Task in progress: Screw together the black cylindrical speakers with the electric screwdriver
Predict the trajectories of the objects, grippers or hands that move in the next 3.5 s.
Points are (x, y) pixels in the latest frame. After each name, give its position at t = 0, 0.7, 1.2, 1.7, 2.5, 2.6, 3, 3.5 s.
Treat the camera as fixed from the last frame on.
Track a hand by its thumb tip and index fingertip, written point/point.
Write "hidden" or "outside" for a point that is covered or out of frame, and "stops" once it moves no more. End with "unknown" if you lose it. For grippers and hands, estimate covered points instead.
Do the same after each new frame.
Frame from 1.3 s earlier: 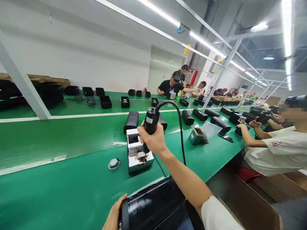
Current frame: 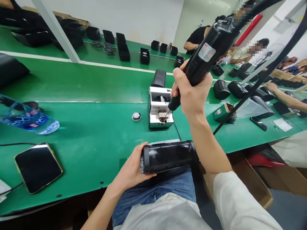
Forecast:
black electric screwdriver: (201, 63) (245, 65) (199, 64) (255, 74) (246, 101) (234, 108) (240, 114) (246, 109)
right hand: (174, 63)/(178, 77) (215, 54)/(226, 61) (176, 61)/(181, 73) (214, 76)/(221, 82) (215, 104)/(222, 104) (210, 110)/(219, 109) (212, 114)/(220, 115) (217, 108)/(223, 103)

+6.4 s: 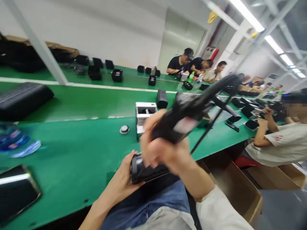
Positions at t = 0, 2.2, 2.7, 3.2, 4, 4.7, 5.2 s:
black electric screwdriver: (175, 125) (181, 164) (178, 152) (184, 95) (197, 107) (206, 150) (189, 120)
black cylindrical speaker: (146, 169) (156, 165) (155, 163) (157, 163) (157, 162) (157, 162) (159, 163)
left hand: (141, 177)/(137, 151) (146, 186)/(138, 153) (147, 187)/(139, 154) (142, 183)/(137, 154) (143, 180)/(138, 153) (143, 179)/(137, 153) (147, 189)/(139, 154)
right hand: (136, 159)/(144, 134) (158, 180)/(165, 168) (162, 165)/(166, 163) (168, 95)/(175, 95) (183, 102)/(193, 102) (195, 152)/(199, 145) unknown

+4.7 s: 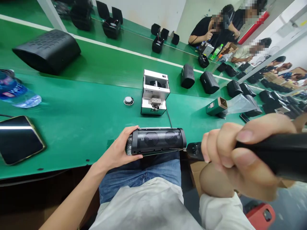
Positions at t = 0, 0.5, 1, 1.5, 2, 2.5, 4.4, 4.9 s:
black electric screwdriver: (259, 153) (233, 95) (216, 57) (203, 29) (188, 47) (193, 59) (235, 146) (222, 141)
black cylindrical speaker: (157, 141) (161, 143) (158, 141) (157, 141) (156, 141) (153, 141) hidden (168, 133)
left hand: (141, 153)/(138, 128) (144, 164)/(140, 129) (142, 157)/(138, 129) (138, 154)/(137, 129) (137, 153)/(137, 128) (137, 148)/(136, 127) unknown

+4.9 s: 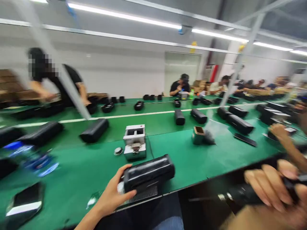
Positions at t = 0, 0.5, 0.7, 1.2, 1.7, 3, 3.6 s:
black electric screwdriver: (190, 167) (202, 168) (202, 168) (203, 167) (204, 165) (151, 137) (127, 115)
black cylindrical speaker: (148, 173) (170, 118) (163, 118) (164, 118) (164, 118) (164, 118) hidden
black cylindrical speaker: (179, 117) (179, 117) (179, 117) (183, 115) (187, 113) (151, 186) (156, 191)
left hand: (135, 190)/(131, 168) (170, 122)/(165, 120) (169, 118)/(165, 115) unknown

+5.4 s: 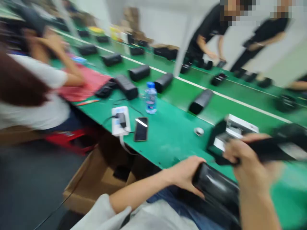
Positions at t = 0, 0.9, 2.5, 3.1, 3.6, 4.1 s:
black electric screwdriver: (266, 150) outside (280, 170) outside outside outside
left hand: (205, 207)/(209, 167) (200, 191)/(207, 162) (203, 206)/(207, 164) (199, 190)/(206, 162) stops
right hand: (225, 134)/(239, 138) outside (248, 151)/(260, 154) outside outside outside

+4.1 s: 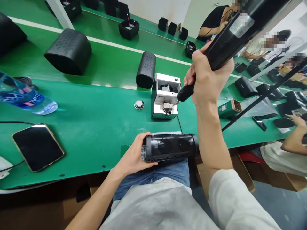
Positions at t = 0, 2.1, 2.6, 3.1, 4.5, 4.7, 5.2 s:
black electric screwdriver: (223, 48) hidden hidden (247, 104) outside (300, 98) (251, 112)
left hand: (155, 161)/(151, 134) (161, 166)/(157, 135) unknown

